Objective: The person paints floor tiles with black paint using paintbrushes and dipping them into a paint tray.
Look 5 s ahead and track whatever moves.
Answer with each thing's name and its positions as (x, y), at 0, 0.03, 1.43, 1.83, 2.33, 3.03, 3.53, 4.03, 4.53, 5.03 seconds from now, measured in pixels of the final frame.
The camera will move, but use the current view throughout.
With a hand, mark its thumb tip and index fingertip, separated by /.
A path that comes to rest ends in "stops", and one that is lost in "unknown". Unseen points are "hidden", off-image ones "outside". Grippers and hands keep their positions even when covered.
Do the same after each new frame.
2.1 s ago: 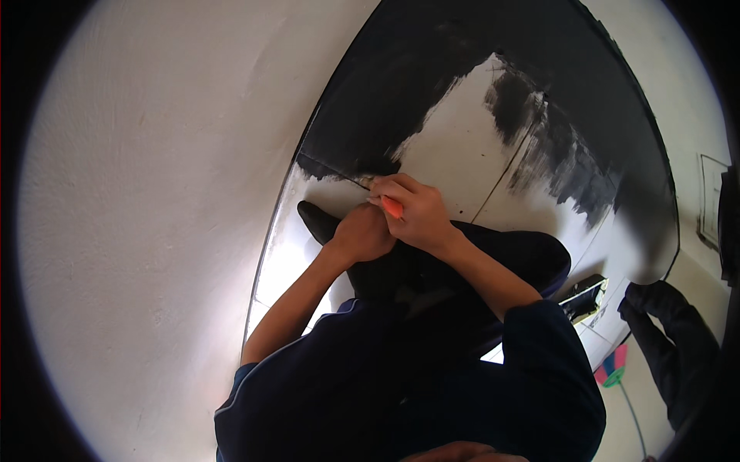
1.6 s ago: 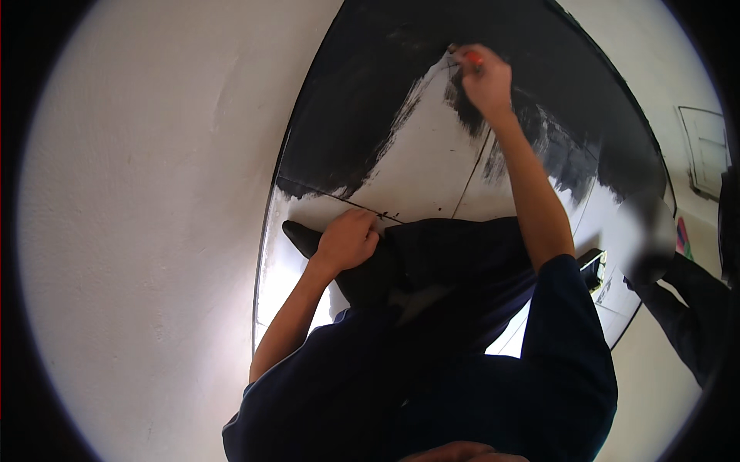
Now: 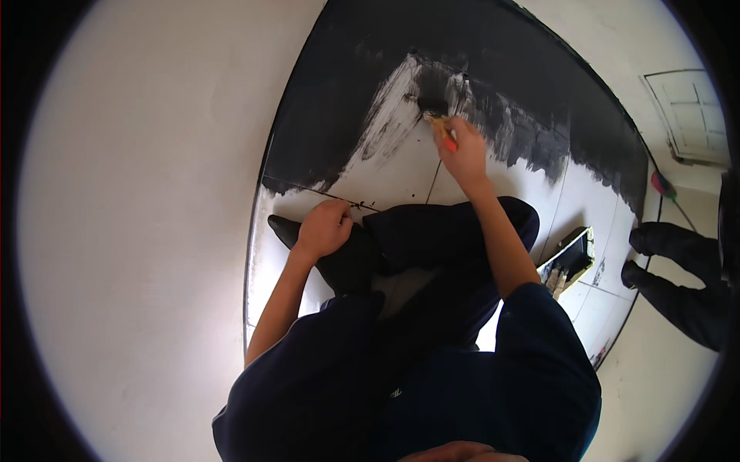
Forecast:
paintbrush with orange-tipped wooden handle: (438, 122) (437, 126) (411, 76) (379, 191) (384, 129) (366, 147) (382, 200) (424, 143) (427, 207) (465, 92)
left hand: (345, 219)/(345, 219) (345, 219)/(344, 218) (349, 220)/(348, 220) (347, 226)/(346, 226) (341, 227)/(339, 226) (321, 238)/(318, 239) (348, 256)/(335, 259) (348, 229)/(351, 206) (339, 238)/(345, 221) (337, 236)/(335, 230)
right hand: (439, 132)/(446, 125) (436, 138)/(443, 130) (409, 89)/(416, 81) (384, 196)/(385, 181) (380, 123)/(393, 116) (359, 136)/(374, 130) (380, 202)/(390, 196) (417, 142)/(429, 136) (427, 210)/(440, 202) (457, 95)/(469, 90)

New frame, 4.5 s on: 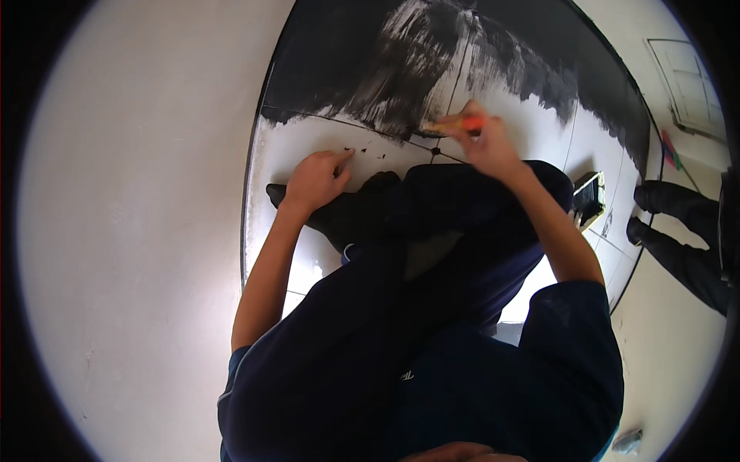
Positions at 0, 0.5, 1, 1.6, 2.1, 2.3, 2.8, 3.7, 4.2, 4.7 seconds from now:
paintbrush with orange-tipped wooden handle: (445, 126) (478, 20) (396, 95) (389, 89) outside (381, 33) (503, 66) (642, 156) (549, 129) (506, 111)
left hand: (346, 167)/(352, 150) (343, 166)/(340, 160) (339, 167)/(334, 163) (345, 169)/(335, 165) (344, 165)/(334, 163) (342, 167)/(332, 165) (341, 162)/(332, 160) (303, 218)/(289, 206) (288, 258)/(275, 254) (281, 276)/(266, 275)
right hand: (446, 129)/(460, 121) (470, 22)/(481, 18) (398, 94)/(409, 83) (386, 87)/(391, 75) outside (384, 40)/(385, 27) (520, 58)/(519, 66) (678, 170)/(651, 155) (542, 132)/(550, 123) (509, 119)/(508, 111)

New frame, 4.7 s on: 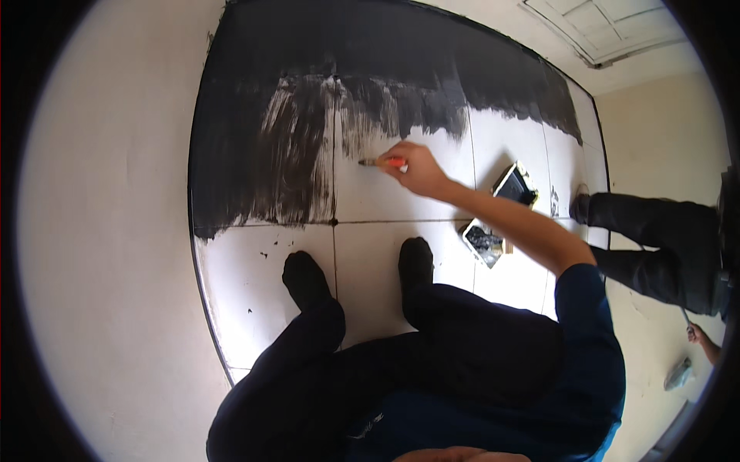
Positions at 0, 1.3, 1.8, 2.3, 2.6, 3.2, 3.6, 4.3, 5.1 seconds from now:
paintbrush with orange-tipped wooden handle: (380, 163) (376, 77) (361, 188) (360, 170) (366, 123) (402, 190) (420, 141) (423, 144) (403, 134)
left hand: (262, 361)/(250, 363) (317, 310)/(297, 298) stops
right hand: (385, 169)/(383, 161) (371, 85)/(369, 83) (362, 192)/(359, 187) (365, 180)/(358, 174) (364, 130)/(361, 128) (400, 193)/(398, 190) (450, 114)/(432, 128) (437, 148)/(435, 141) (405, 143)/(402, 131)

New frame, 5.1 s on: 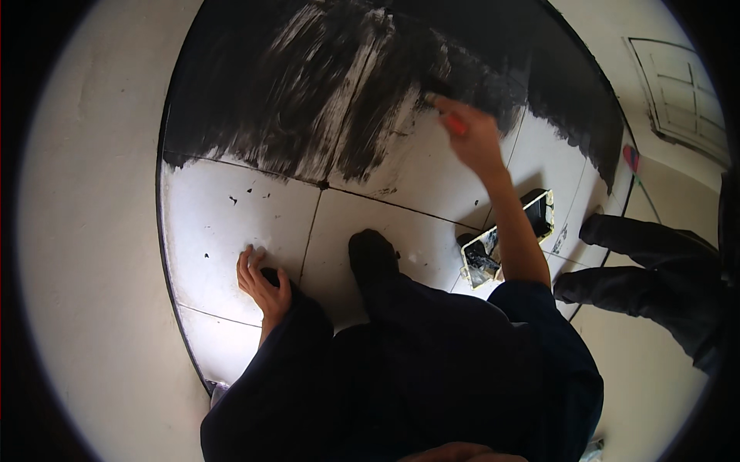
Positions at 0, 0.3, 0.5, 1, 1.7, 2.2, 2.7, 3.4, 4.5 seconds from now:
paintbrush with orange-tipped wooden handle: (444, 110) (400, 209) (420, 143) (391, 188) (400, 194) (502, 119) (441, 178) (471, 220) (485, 215)
right hand: (442, 121)/(443, 106) (406, 217)/(402, 202) (427, 142)/(425, 135) (393, 192)/(383, 182) (405, 197)/(403, 190) (495, 126)/(493, 118) (445, 185)/(435, 176) (476, 228)/(468, 223) (490, 220)/(484, 217)

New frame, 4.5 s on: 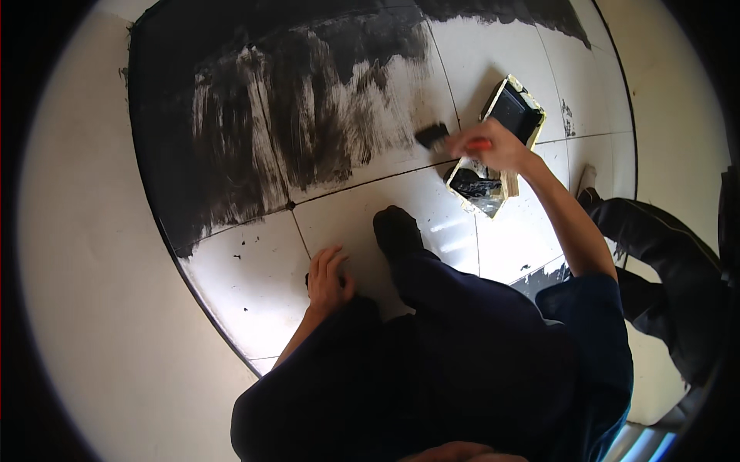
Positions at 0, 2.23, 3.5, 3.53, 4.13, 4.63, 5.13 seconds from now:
paintbrush with orange-tipped wooden handle: (453, 141) (560, 151) (274, 65) (279, 80) (267, 98) (258, 112) (279, 114)
right hand: (462, 142)/(452, 143) (571, 162)/(565, 159) (282, 70)/(276, 62) (287, 89)/(278, 82) (250, 35)/(254, 29) (259, 120)/(259, 109) (288, 121)/(273, 114)

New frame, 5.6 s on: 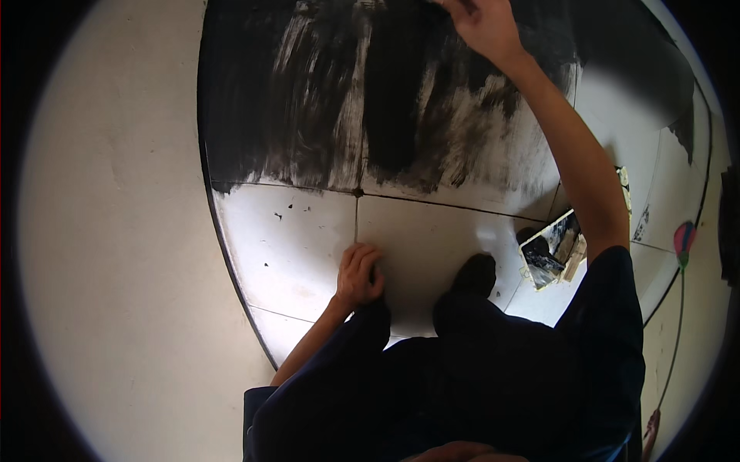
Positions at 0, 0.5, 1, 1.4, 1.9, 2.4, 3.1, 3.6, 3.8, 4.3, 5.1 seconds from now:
paintbrush with orange-tipped wooden handle: (424, 78) (460, 65) (447, 211) (515, 56) (507, 75) (442, 210) (507, 210) (531, 117) (511, 221) (543, 56) (561, 124)
right hand: outside (458, 75)/(457, 63) (459, 205)/(448, 193) (505, 71)/(507, 55) (500, 87)/(502, 75) (449, 207)/(444, 194) (509, 210)/(503, 194) (532, 124)/(527, 109) (516, 228)/(509, 214) (535, 67)/(535, 54) (560, 137)/(559, 114)

